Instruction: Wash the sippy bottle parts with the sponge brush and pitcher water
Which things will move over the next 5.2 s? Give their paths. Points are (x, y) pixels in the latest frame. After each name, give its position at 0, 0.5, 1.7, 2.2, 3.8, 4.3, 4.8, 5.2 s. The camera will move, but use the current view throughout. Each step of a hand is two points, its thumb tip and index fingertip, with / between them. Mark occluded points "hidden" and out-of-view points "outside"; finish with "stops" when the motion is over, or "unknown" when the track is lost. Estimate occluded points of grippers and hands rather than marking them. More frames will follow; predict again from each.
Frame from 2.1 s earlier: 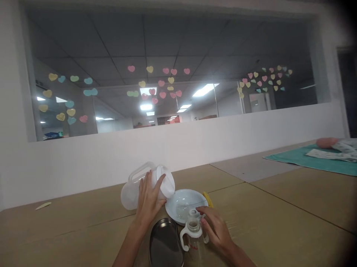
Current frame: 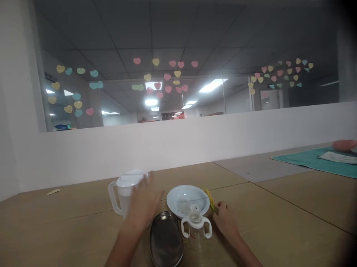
yellow sponge brush with green handle: (211, 200) (212, 201) (198, 189) (197, 190) (200, 189) (198, 198) (197, 199) (196, 195)
clear spout with weighted straw: hidden hidden (174, 194) (178, 193) (160, 239) (156, 249) stops
clear plastic bottle cap: (183, 205) (183, 205) (183, 205) (183, 205) (183, 205) (181, 203) (179, 200) (178, 194)
left hand: (161, 188)/(153, 172) (194, 206)/(192, 218) (178, 192)/(178, 181) (181, 185)/(173, 172) (169, 219)/(167, 217) (184, 204)/(184, 204) (188, 206)/(187, 207) (181, 196)/(181, 186)
right hand: (218, 212)/(216, 208) (217, 216)/(214, 216) (203, 208)/(200, 207) (209, 205)/(204, 197) (215, 204)/(207, 195) (209, 200)/(205, 198) (213, 199)/(211, 199) (216, 198)/(214, 197)

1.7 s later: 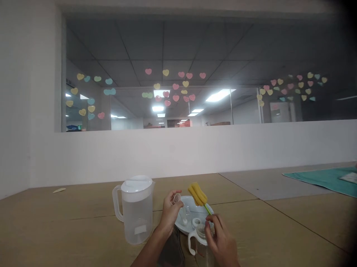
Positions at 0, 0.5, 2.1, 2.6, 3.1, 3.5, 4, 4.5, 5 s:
yellow sponge brush with green handle: (203, 201) (202, 202) (205, 201) (202, 211) (201, 212) (200, 207) (209, 208) (205, 211) (202, 211)
clear spout with weighted straw: (180, 205) (184, 204) (163, 252) (158, 263) stops
clear plastic bottle cap: (187, 218) (187, 218) (187, 218) (184, 214) (182, 211) (182, 204) hidden hidden hidden
left hand: (182, 203)/(182, 191) (186, 196)/(177, 181) (170, 231)/(168, 228) (187, 216)/(187, 216) (191, 219)/(190, 219) (184, 207)/(185, 197) (185, 215)/(186, 216) (191, 219)/(191, 215) (192, 219)/(193, 216)
right hand: (208, 223)/(205, 221) (214, 220)/(209, 210) (220, 219)/(212, 209) (215, 214)/(210, 212) (219, 214)/(216, 214) (222, 213)/(219, 211) (227, 215)/(223, 212) (225, 215)/(222, 215) (223, 216)/(220, 215)

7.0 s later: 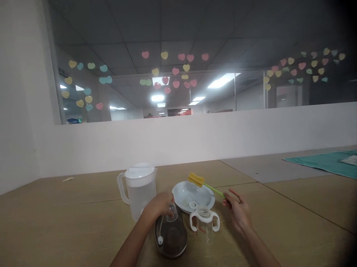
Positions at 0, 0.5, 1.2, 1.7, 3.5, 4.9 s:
yellow sponge brush with green handle: (204, 184) (205, 197) (205, 198) (203, 201) hidden (205, 192)
white screw ring: (192, 205) (192, 205) (192, 205) (192, 205) (192, 205) (184, 201)
left hand: (171, 217)/(173, 203) (173, 221)/(175, 200) (178, 206)/(179, 201) (186, 203)/(187, 203) (182, 192)/(180, 190) (184, 207)/(184, 199)
right hand: (224, 192)/(229, 188) (224, 190)/(225, 192) (214, 193)/(213, 198) (219, 190)/(220, 196) unknown

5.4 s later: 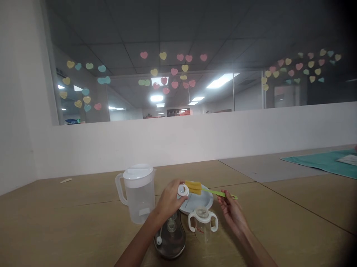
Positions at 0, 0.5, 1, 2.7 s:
yellow sponge brush with green handle: (202, 189) (213, 194) (209, 197) (207, 200)
white screw ring: (183, 191) (172, 200) hidden (173, 230)
left hand: (186, 198)/(185, 184) (176, 212)/(176, 197) (175, 232)/(176, 218) (170, 224)/(175, 219)

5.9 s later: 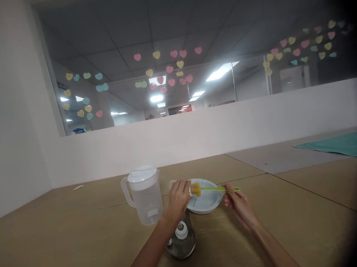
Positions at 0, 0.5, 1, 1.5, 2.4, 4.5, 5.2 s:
yellow sponge brush with green handle: (206, 189) (217, 188) (234, 186) (226, 194) (224, 193) (216, 190) (216, 190)
clear sippy bottle with white handles: (180, 188) (179, 185) (200, 203) (214, 227) (209, 233) stops
clear spout with weighted straw: (170, 241) (170, 241) (170, 241) (170, 241) (170, 241) (172, 196) (186, 196)
thin wire straw brush: hidden hidden hidden (197, 193) (199, 194) (211, 190) (208, 193)
left hand: (189, 195)/(192, 182) (183, 191)/(190, 180) (202, 195)/(192, 179) (224, 239)/(213, 201) (206, 205)/(199, 212) (176, 196)/(176, 199) (191, 196)/(193, 197)
right hand: (226, 185)/(222, 186) (241, 186)/(241, 188) (258, 192)/(259, 197) (238, 203)/(235, 197) (230, 196)/(230, 201) (221, 192)/(221, 188) (219, 196)/(216, 193)

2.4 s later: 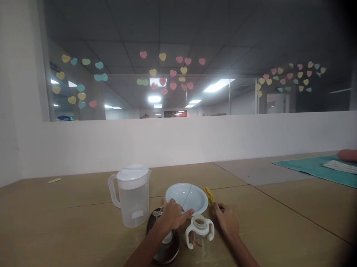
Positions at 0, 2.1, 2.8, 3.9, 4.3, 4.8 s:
clear spout with weighted straw: (157, 216) (167, 197) (183, 196) (192, 201) (194, 206) (187, 200)
thin wire straw brush: (187, 197) (199, 195) (197, 197) (200, 205) (201, 201) (202, 197)
left hand: (193, 209)/(184, 216) (165, 198)/(164, 201) (180, 198)/(181, 200) (189, 199)/(193, 200) (192, 204)/(197, 204) (186, 202)/(189, 200)
right hand: (215, 201)/(214, 207) (209, 197)/(209, 193) (207, 201)/(204, 198) (201, 203)/(199, 201) (199, 205)/(197, 204) (216, 192)/(212, 191)

